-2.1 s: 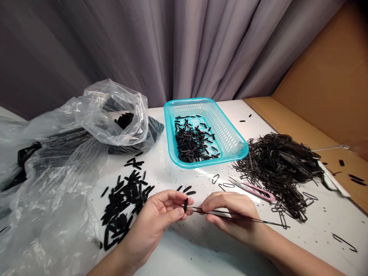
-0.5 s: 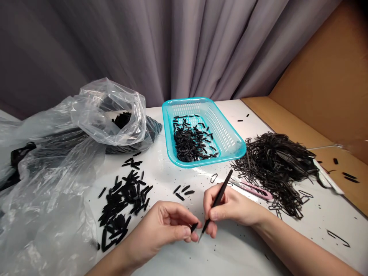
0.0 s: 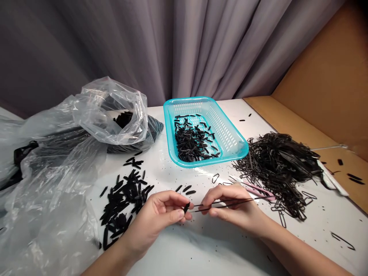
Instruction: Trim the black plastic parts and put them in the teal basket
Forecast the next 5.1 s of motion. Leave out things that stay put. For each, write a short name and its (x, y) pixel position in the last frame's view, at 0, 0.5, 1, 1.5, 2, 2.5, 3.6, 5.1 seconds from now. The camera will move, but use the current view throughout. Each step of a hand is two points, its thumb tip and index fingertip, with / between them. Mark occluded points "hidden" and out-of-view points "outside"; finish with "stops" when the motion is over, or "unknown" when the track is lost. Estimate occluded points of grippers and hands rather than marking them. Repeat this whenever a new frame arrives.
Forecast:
black tweezers: (230, 204) (229, 204) (224, 199) (218, 196) (223, 186) (224, 187) (233, 210) (218, 194)
small black plastic part: (186, 208) (186, 208) (187, 210) (189, 216) (183, 198) stops
small black plastic part: hidden hidden hidden hidden hidden (144, 191) (186, 211) (188, 215)
left hand: (187, 212)/(189, 204) (188, 213)/(189, 203) (189, 214)/(191, 204) (190, 220)/(193, 214) (180, 202)/(183, 205) (149, 190)/(146, 194) (190, 216)/(193, 206) (193, 219)/(198, 211)
right hand: (209, 214)/(205, 211) (206, 211)/(203, 209) (205, 209)/(203, 208) (205, 211)/(206, 211) (209, 191)/(210, 193) (208, 193)/(211, 195) (210, 219)/(205, 214) (205, 203)/(205, 206)

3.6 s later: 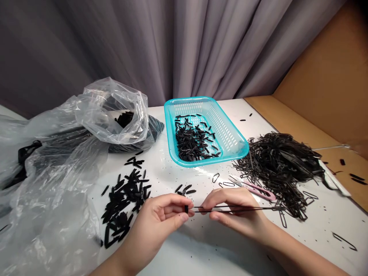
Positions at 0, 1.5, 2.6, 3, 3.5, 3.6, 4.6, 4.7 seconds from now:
black tweezers: (233, 209) (218, 193) (230, 206) (221, 191) (216, 191) (216, 191) (221, 186) (222, 184)
left hand: (190, 214)/(193, 205) (193, 218)/(198, 210) (190, 215)/(193, 205) (190, 215)/(197, 204) (191, 218)/(199, 212) (191, 218)/(199, 211) (189, 210)/(193, 199) (190, 210)/(191, 195)
right hand: (210, 218)/(204, 213) (205, 202)/(205, 205) (207, 213)/(202, 210) (204, 196)/(204, 200) (204, 195)/(204, 200) (204, 196)/(204, 200) (213, 185)/(213, 193) (215, 181)/(214, 189)

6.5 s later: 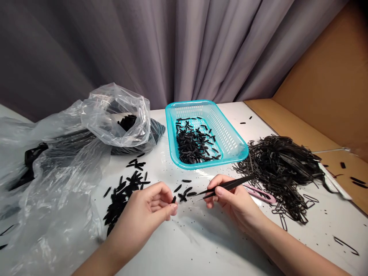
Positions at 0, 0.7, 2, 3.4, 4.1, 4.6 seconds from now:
black tweezers: (225, 186) (232, 211) (224, 195) (214, 206) (219, 199) (219, 197)
small black plastic part: (174, 200) (186, 208) (187, 210) (186, 206) (176, 191) (167, 192)
left hand: (177, 206)/(171, 209) (189, 217)/(190, 205) (191, 218)/(191, 207) (190, 212)/(190, 204) (176, 195)/(181, 184) (156, 200)/(155, 204)
right hand: (214, 188)/(211, 189) (206, 219)/(202, 214) (208, 201)/(206, 204) (203, 214)/(201, 215) (206, 206)/(204, 207) (204, 202)/(204, 203)

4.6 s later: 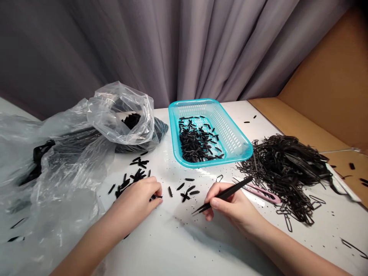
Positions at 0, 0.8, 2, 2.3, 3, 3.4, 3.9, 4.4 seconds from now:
black tweezers: (223, 195) (230, 190) (237, 209) (236, 208) (228, 198) (243, 201) (239, 211) (236, 201)
small black plastic part: (155, 197) (163, 203) hidden hidden hidden hidden hidden hidden
left hand: (159, 197)/(158, 201) (165, 187)/(164, 189) (193, 215)/(192, 205) (193, 214)/(194, 205) (195, 220)/(196, 211) (195, 216)/(196, 208) stops
right hand: (208, 200)/(208, 201) (213, 195)/(211, 194) (210, 215)/(206, 212) (209, 214)/(204, 211) (211, 206)/(210, 208) (217, 205)/(216, 206) (214, 215)/(209, 212) (211, 208)/(209, 210)

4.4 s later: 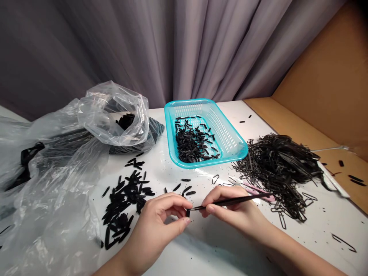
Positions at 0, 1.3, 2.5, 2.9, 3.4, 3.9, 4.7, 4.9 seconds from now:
black tweezers: (231, 202) (223, 194) (214, 197) (227, 195) (230, 203) (221, 194) (245, 216) (246, 221)
left hand: (189, 219)/(194, 210) (188, 213)/(190, 202) (194, 217)/(194, 208) (190, 214)/(190, 202) (190, 216)/(191, 205) stops
right hand: (207, 209)/(205, 211) (209, 199)/(208, 202) (203, 202)/(201, 207) (213, 198)/(211, 199) (208, 209)/(205, 207) (206, 199)/(205, 202) (212, 221)/(208, 215) (212, 223)/(207, 216)

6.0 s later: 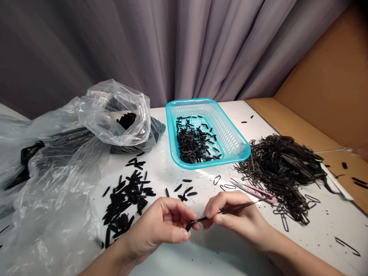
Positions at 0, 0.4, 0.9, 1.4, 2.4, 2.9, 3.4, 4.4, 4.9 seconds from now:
black tweezers: (225, 212) (222, 199) (221, 197) (225, 202) (242, 206) (235, 188) stops
small black plastic part: (189, 226) (188, 220) (189, 216) (188, 214) (188, 211) (175, 183) stops
small black plastic part: hidden hidden hidden hidden hidden hidden (160, 207) (163, 203) (164, 199)
left hand: (191, 240)/(195, 220) (193, 233)/(195, 212) (194, 226)/(195, 209) (196, 224)/(194, 208) (191, 218)/(192, 206) (172, 191)/(177, 191) (159, 203)/(162, 212) (162, 200)/(165, 209) (163, 197)/(166, 206)
right hand: (213, 220)/(209, 221) (209, 204)/(208, 208) (207, 202)/(207, 204) (204, 209)/(203, 211) (215, 212)/(214, 210) (212, 187)/(211, 191) stops

